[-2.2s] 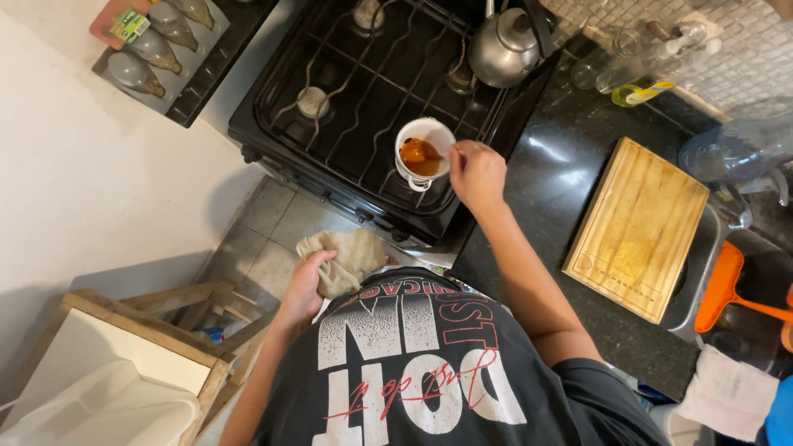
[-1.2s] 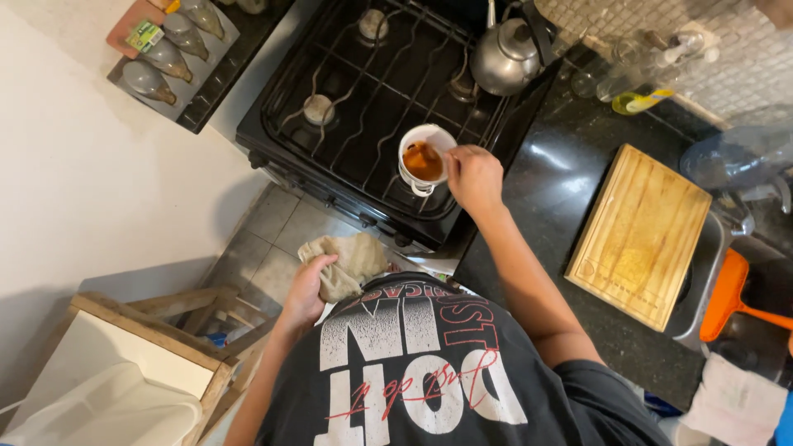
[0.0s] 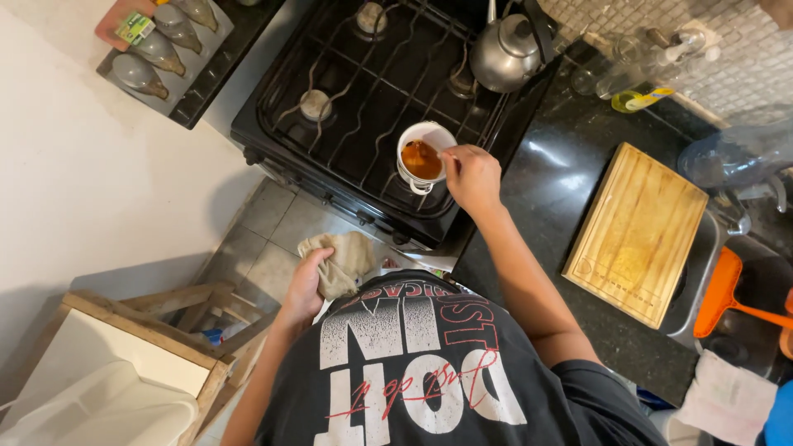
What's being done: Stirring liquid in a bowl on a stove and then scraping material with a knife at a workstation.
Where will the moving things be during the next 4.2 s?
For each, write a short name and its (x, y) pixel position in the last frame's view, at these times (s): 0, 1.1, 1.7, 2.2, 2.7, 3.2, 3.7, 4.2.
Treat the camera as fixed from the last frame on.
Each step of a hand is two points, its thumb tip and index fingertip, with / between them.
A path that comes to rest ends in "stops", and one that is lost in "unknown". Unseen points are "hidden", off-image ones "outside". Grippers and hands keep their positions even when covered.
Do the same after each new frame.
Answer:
small white pot: (426, 154) (426, 154) (426, 154) (426, 154) (426, 154) (437, 145) (474, 179) (536, 359)
pink-handled knife: (436, 154) (469, 146) (500, 148) (465, 165) (455, 167) (452, 168) (503, 182) (572, 423)
beige cloth: (341, 260) (382, 265) (376, 252) (400, 247) (423, 206) (430, 205) (441, 212) (483, 338)
left hand: (337, 249)/(336, 245) (397, 242)/(398, 248) (394, 258)/(392, 245) (397, 227)/(378, 231) (409, 194)/(408, 191) (422, 175)/(414, 182) (441, 204)/(431, 201) (482, 338)/(482, 330)
right hand: (443, 155)/(444, 156) (488, 149)/(484, 150) (525, 148)/(519, 148) (473, 163)/(470, 160) (454, 168)/(455, 167) (450, 167)/(451, 166) (512, 196)/(509, 196) (574, 434)/(570, 430)

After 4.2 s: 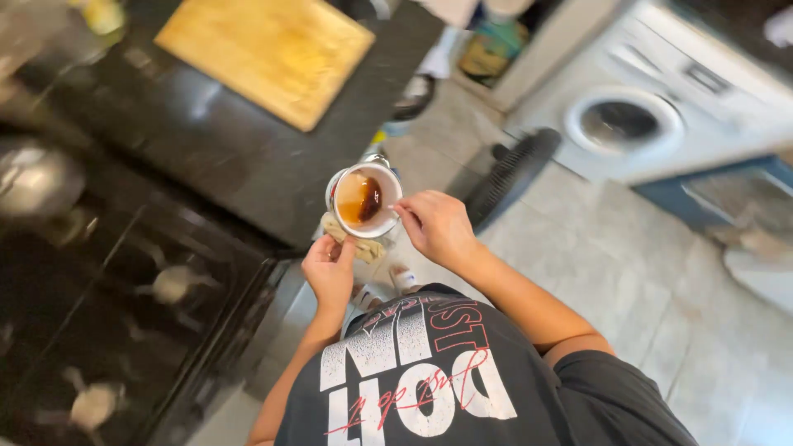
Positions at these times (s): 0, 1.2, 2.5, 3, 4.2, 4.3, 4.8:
small white pot: (365, 198) outside outside outside outside outside outside
pink-handled knife: (389, 207) outside outside outside outside outside outside
beige cloth: (352, 240) outside outside outside outside outside outside
left hand: (351, 242)/(345, 241) outside outside outside outside outside outside
right hand: (397, 207)/(397, 208) outside outside outside outside outside outside

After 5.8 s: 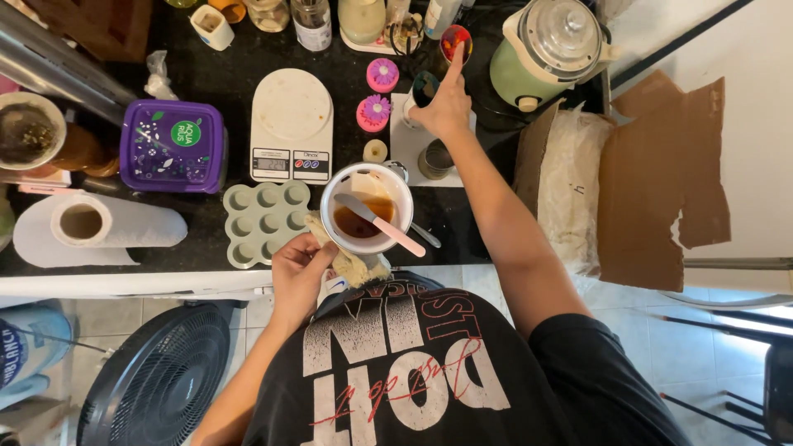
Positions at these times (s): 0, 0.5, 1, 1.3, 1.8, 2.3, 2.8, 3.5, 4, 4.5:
small white pot: (367, 208) (376, 201) (419, 135) (445, 136) (450, 141) (446, 146) stops
pink-handled knife: (378, 223) (390, 217) (432, 157) (453, 152) (465, 140) (458, 149) stops
beige cloth: (352, 261) (367, 253) (419, 188) (443, 176) (447, 179) (467, 194) (476, 214) (479, 227) (475, 199) (467, 210)
empty metal cup: (436, 159) (436, 159) (492, 140) (498, 135) stops
metal table knife: (424, 234) (424, 234) (424, 234) (424, 234) (424, 234) (424, 234) (424, 234) (424, 234) (424, 234) (406, 202)
left hand: (335, 245)/(339, 246) (344, 238)/(343, 239) (387, 170)/(382, 174) (418, 162)/(413, 165) (431, 167)/(424, 173) (434, 190)/(431, 198) (441, 200)/(451, 201) (460, 207)/(477, 214) (367, 222)/(366, 212) (369, 217)/(378, 155)
right hand: (412, 107)/(462, 43) (432, 173)/(505, 123) (460, 150)/(536, 130) (481, 160)/(539, 135) (548, 191)/(519, 162) (517, 213)/(500, 181) (444, 252)/(448, 215) (451, 266)/(477, 227) (452, 215)/(455, 209) (426, 224)/(431, 223)

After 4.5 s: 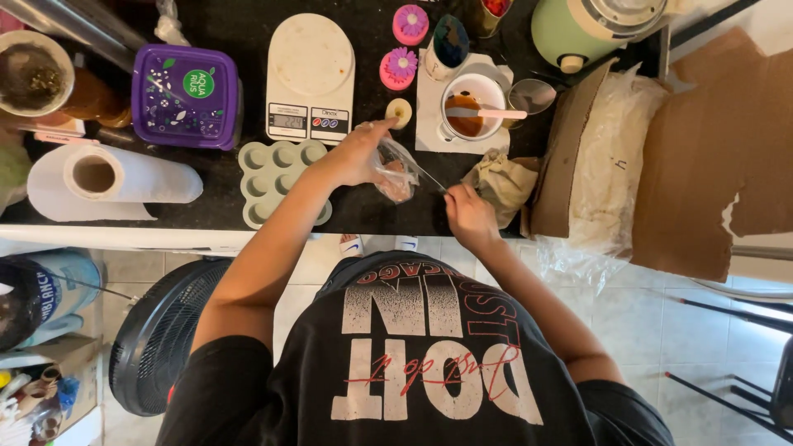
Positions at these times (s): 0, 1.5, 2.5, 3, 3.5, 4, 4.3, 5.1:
small clear plastic bag with brown material: (394, 172) (397, 192) (228, 23) (218, 28) stops
metal table knife: (424, 172) (429, 199) (426, 188) (407, 177) (416, 187) stops
left hand: (383, 188)/(395, 120) (386, 188)/(393, 188) (235, 39)/(199, 17) (292, 142)/(284, 131) (299, 194)/(296, 192) (354, 209)/(355, 203) (368, 218)/(370, 212) (342, 230)/(343, 224)
right hand: (443, 197)/(449, 196) (466, 209)/(472, 215) (456, 218)/(454, 209) (425, 198)/(426, 189) (515, 140)/(515, 120) (485, 118)/(484, 115) (506, 116)/(505, 119) (488, 110)/(490, 115)

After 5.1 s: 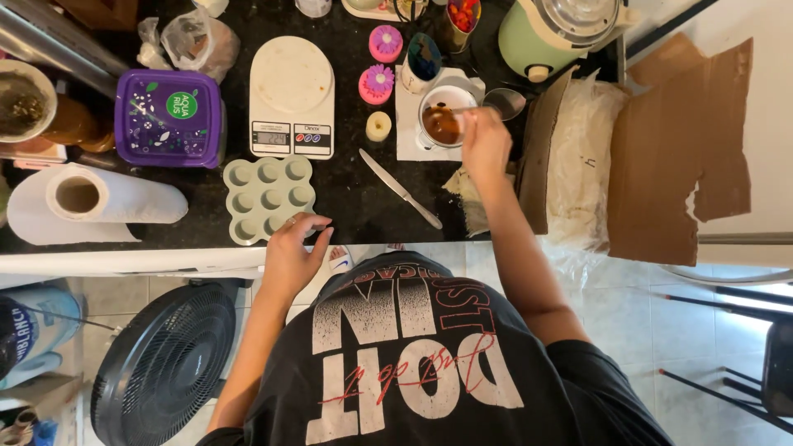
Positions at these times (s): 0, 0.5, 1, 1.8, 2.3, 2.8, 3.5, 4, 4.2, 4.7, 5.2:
pink-handled knife: (457, 111) (447, 124) (444, 133) (440, 132) (447, 131) (449, 136) (459, 120) stops
left hand: (329, 231)/(330, 224) (335, 238)/(335, 230) (334, 241)/(333, 232) (329, 242)/(330, 233) (329, 241)/(330, 230) (330, 240)/(331, 231) (338, 244)/(340, 233) (375, 237)/(380, 228) (385, 233)/(391, 225) (394, 242)/(402, 236) (391, 229)/(401, 236)
right hand: (465, 112)/(467, 117) (449, 121)/(448, 128) (448, 127)/(451, 133) (443, 128)/(448, 140) (447, 127)/(452, 137) (449, 128)/(455, 136) (459, 121)/(465, 127) (461, 125)/(465, 126) (463, 126)/(464, 132) (459, 118)/(466, 127) (446, 117)/(453, 123)

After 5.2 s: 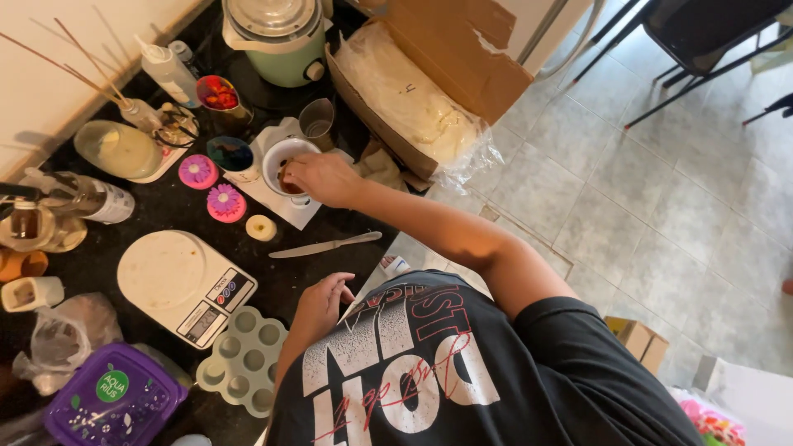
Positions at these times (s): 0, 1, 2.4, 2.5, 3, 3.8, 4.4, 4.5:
left hand: (342, 284)/(355, 279) (319, 345)/(321, 340) (332, 332)/(335, 329) stops
right hand: (280, 180)/(291, 176) (292, 173)/(302, 168) (295, 168)/(304, 164) (298, 172)/(308, 169) (299, 162)/(308, 160) (295, 163)/(306, 162) (296, 166)/(302, 164) (298, 175)/(306, 174)

